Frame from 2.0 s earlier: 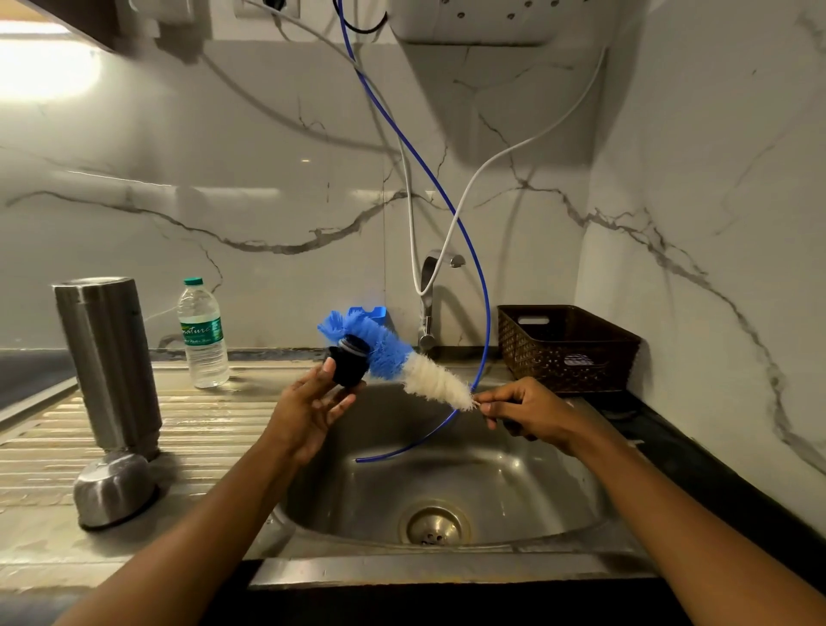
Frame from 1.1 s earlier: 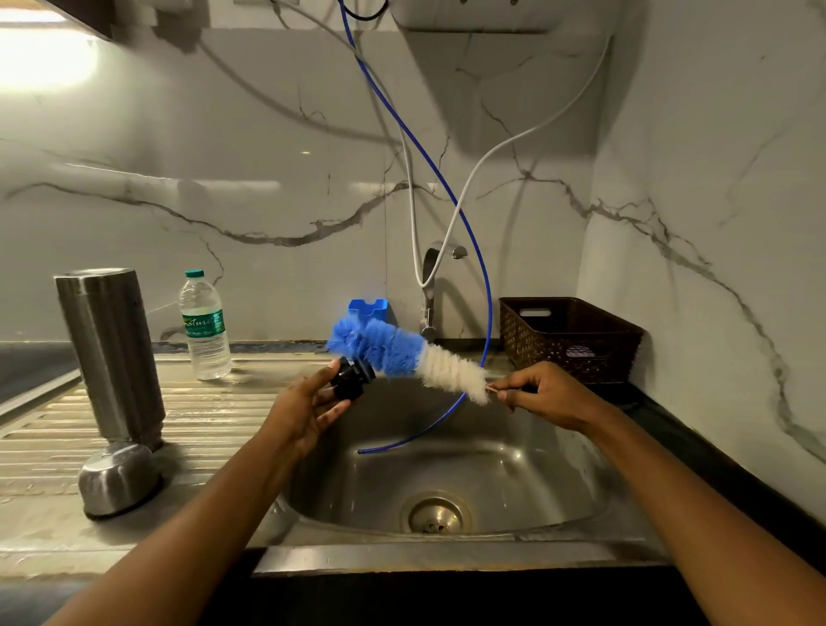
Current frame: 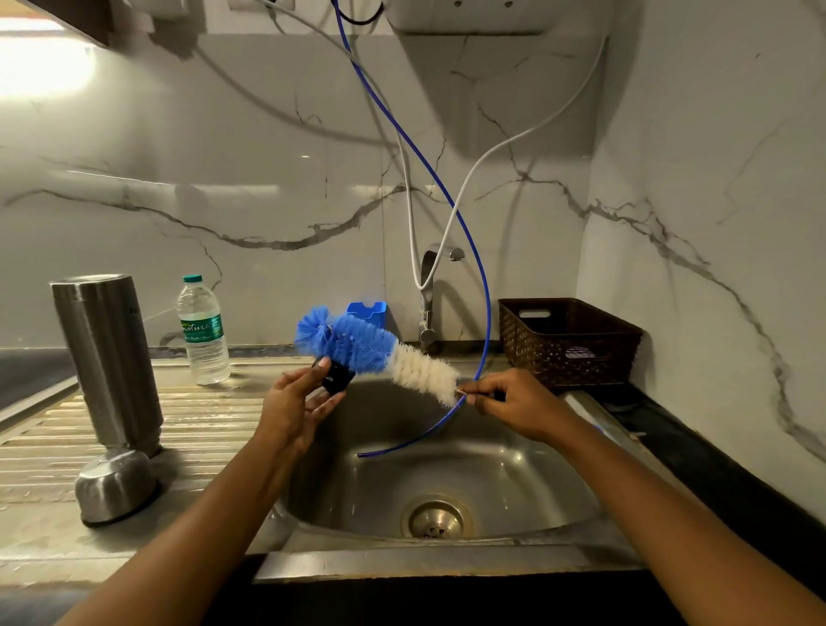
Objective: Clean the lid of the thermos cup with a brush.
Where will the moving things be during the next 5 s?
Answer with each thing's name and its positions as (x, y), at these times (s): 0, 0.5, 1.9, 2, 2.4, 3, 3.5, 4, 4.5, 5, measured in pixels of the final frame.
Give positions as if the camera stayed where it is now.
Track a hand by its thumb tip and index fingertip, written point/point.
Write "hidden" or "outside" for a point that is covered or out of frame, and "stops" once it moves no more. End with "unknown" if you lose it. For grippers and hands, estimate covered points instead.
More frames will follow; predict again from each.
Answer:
black thermos lid: (337, 377) (323, 370) (326, 356) (325, 360) (326, 362) (329, 366) (322, 368) (321, 374) (324, 368) (323, 367)
blue and white bottle brush: (425, 374) (445, 378) (466, 370) (466, 370) (473, 364) (470, 365) (461, 371) (449, 372) (458, 371) (465, 371)
left hand: (324, 364)/(318, 365) (309, 357)/(312, 359) (324, 365)/(312, 355) (325, 369)/(311, 357) (330, 375)/(309, 358) (334, 380)/(315, 357) (323, 374)/(305, 367) (320, 377)/(307, 367) (321, 367)/(326, 359) (303, 357)/(329, 354)
right hand: (467, 399)/(456, 384) (488, 400)/(474, 384) (510, 388)/(497, 378) (511, 384)/(497, 372) (519, 376)/(507, 363) (515, 376)/(503, 363) (507, 382)/(495, 369) (500, 386)/(487, 375) (510, 382)/(491, 367) (510, 385)/(496, 369)

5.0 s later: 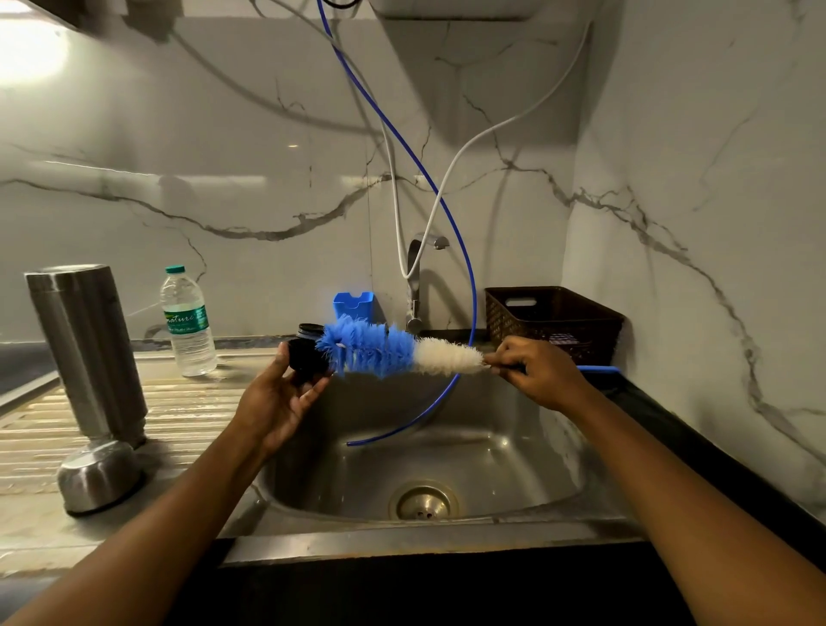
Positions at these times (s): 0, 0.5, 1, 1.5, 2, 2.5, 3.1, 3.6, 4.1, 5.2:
black thermos lid: (307, 355) (316, 353) (317, 349) (316, 347) (319, 354) (316, 363) (316, 370) (326, 366) (327, 364) (328, 373)
blue and white bottle brush: (449, 358) (450, 358) (455, 357) (451, 358) (453, 359) (453, 362) (452, 366) (457, 357) (457, 326) (424, 356)
left hand: (286, 345)/(313, 342) (294, 346)/(315, 342) (302, 342)/(315, 342) (295, 345)/(317, 339) (305, 356)/(328, 350) (301, 353)/(322, 350) (324, 364)/(331, 361) (323, 368)/(333, 361) (319, 364)/(318, 355) (327, 374)/(315, 368)
right hand: (493, 370)/(479, 355) (494, 371)/(481, 356) (497, 370)/(483, 355) (493, 372)/(479, 358) (496, 372)/(482, 358) (497, 375)/(483, 360) (497, 375)/(482, 362) (503, 366)/(488, 352) (501, 348)/(490, 332) (470, 370)/(453, 354)

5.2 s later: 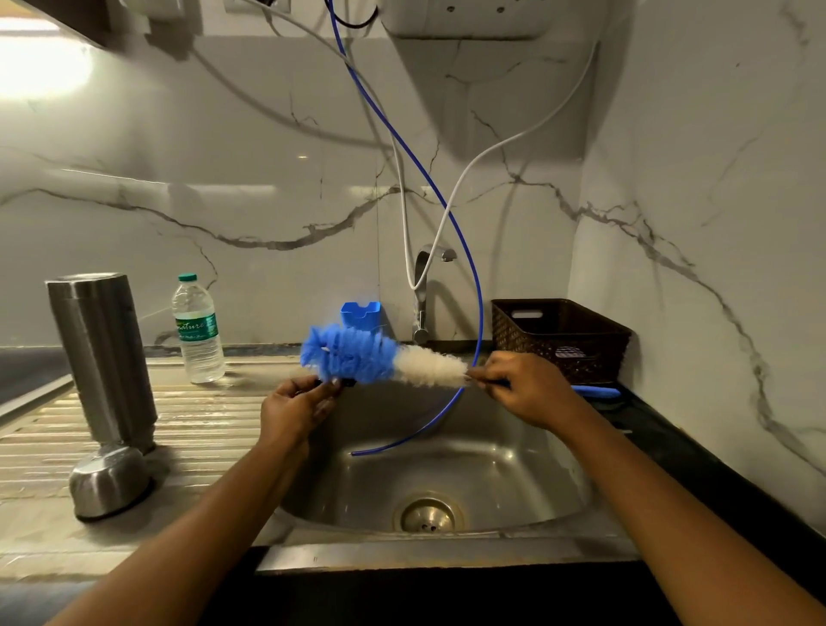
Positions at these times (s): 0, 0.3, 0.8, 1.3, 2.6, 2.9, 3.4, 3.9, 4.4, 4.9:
black thermos lid: (336, 383) (335, 380) (323, 371) (337, 370) (308, 343) (320, 340) (341, 342) (334, 350) (341, 362) (349, 375)
blue and white bottle brush: (431, 368) (441, 371) (436, 368) (435, 370) (410, 379) (421, 372) (421, 372) (438, 378) (438, 378) (432, 384)
left hand: (335, 384)/(324, 378) (328, 378)/(322, 375) (313, 360)/(320, 365) (323, 363)/(334, 363) (317, 364)/(293, 349) (322, 361)/(305, 348) (323, 357)/(331, 342) (313, 353)/(331, 359) (323, 361)/(339, 375) (330, 370)/(335, 380)
right hand: (477, 382)/(460, 366) (483, 388)/(468, 372) (475, 389)/(464, 377) (475, 393)/(462, 377) (454, 404)/(438, 405) (463, 400)/(443, 404) (465, 398)/(444, 406) (481, 401)/(460, 411) (483, 402)/(462, 409) (476, 407)/(459, 404)

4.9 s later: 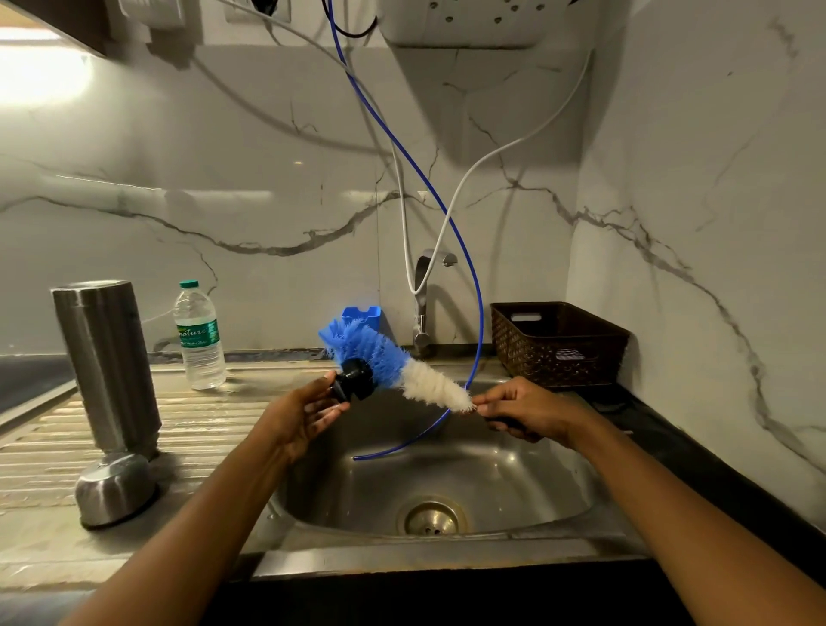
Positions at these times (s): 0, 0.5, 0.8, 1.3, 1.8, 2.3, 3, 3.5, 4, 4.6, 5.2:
black thermos lid: (354, 379) (354, 372) (351, 368) (329, 358) (344, 354) (386, 378) (398, 398) (387, 397) (338, 385) (344, 382) (326, 375)
blue and white bottle brush: (436, 387) (424, 387) (422, 386) (437, 388) (422, 367) (435, 327) (416, 340) (448, 335) (424, 384) (426, 387) (446, 376)
left hand: (334, 375)/(339, 385) (336, 376)/(337, 382) (334, 373)/(331, 377) (312, 368)/(311, 371) (328, 371)/(329, 361) (365, 390)/(377, 366) (418, 412)/(401, 380) (396, 402)/(380, 387) (352, 385)/(328, 376) (354, 381)/(333, 375) (335, 377)/(313, 375)
right hand: (480, 409)/(463, 407) (461, 409)/(446, 407) (460, 409)/(446, 404) (475, 409)/(463, 414) (463, 395)/(441, 398) (452, 375)/(437, 372) (412, 394)/(423, 400) (459, 368)/(445, 381) (458, 406)/(448, 416) (457, 409)/(445, 407) (483, 393)/(476, 398)

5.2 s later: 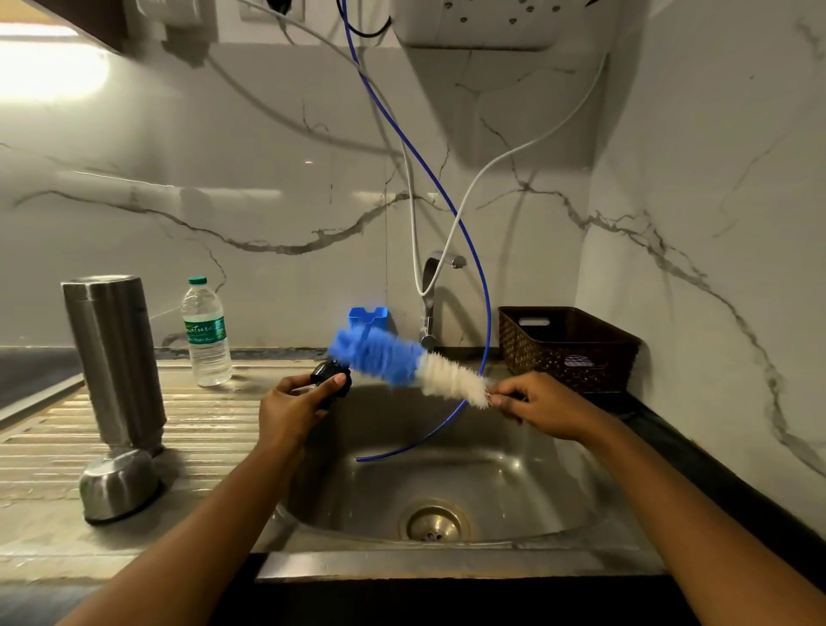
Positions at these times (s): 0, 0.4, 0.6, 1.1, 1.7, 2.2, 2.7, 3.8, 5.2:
black thermos lid: (332, 376) (335, 371) (338, 367) (328, 373) (330, 374) (337, 372) (341, 374) (333, 371) (366, 421)
blue and white bottle brush: (453, 379) (453, 415) (455, 377) (451, 382) (442, 375) (432, 372) (434, 377) (435, 373) (440, 364)
left hand: (341, 377)/(318, 375) (348, 378)/(325, 371) (354, 372)/(325, 365) (343, 376)/(317, 369) (344, 372)/(318, 369) (345, 368)/(322, 367) (351, 371)/(328, 368) (341, 368)/(321, 368) (390, 417)/(376, 408)
right hand: (489, 398)/(482, 403) (488, 422)/(477, 414) (487, 394)/(479, 389) (487, 399)/(477, 386) (478, 393)/(469, 377) (469, 390)/(455, 371) (469, 395)/(459, 378) (486, 401)/(468, 381) (475, 382)/(470, 383)

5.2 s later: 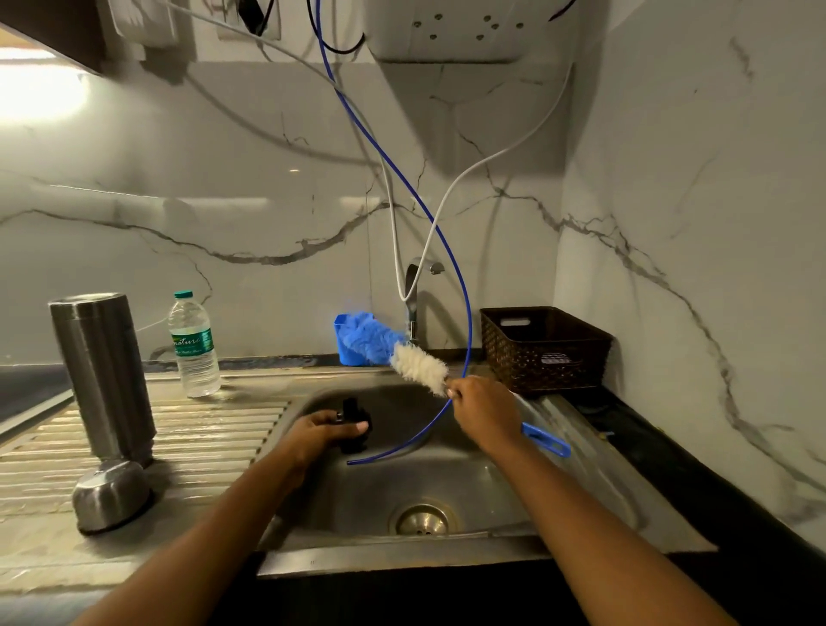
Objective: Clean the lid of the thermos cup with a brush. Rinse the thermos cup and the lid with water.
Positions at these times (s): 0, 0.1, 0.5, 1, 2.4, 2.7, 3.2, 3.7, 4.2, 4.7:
black thermos lid: (351, 425) (344, 401) (352, 381) (352, 405) (45, 496) stops
blue and white bottle brush: (421, 367) (430, 367) (451, 362) (447, 366) (391, 410) (390, 385) (369, 291) (354, 274) (356, 291) (349, 288)
left hand: (372, 420)/(360, 411) (371, 414)/(350, 398) (324, 394)/(362, 365) (332, 406)/(355, 381) (66, 506)/(29, 481) (86, 449)/(58, 403) (288, 421)/(271, 395) (288, 426)/(278, 407) stops
right hand: (454, 383)/(449, 384) (462, 381)/(457, 382) (484, 384)/(478, 382) (479, 384)/(473, 388) (425, 429)/(419, 422) (429, 399)/(429, 392) (405, 293)/(404, 276) (357, 240)/(359, 232) (348, 265)/(351, 228) (334, 282)/(350, 256)

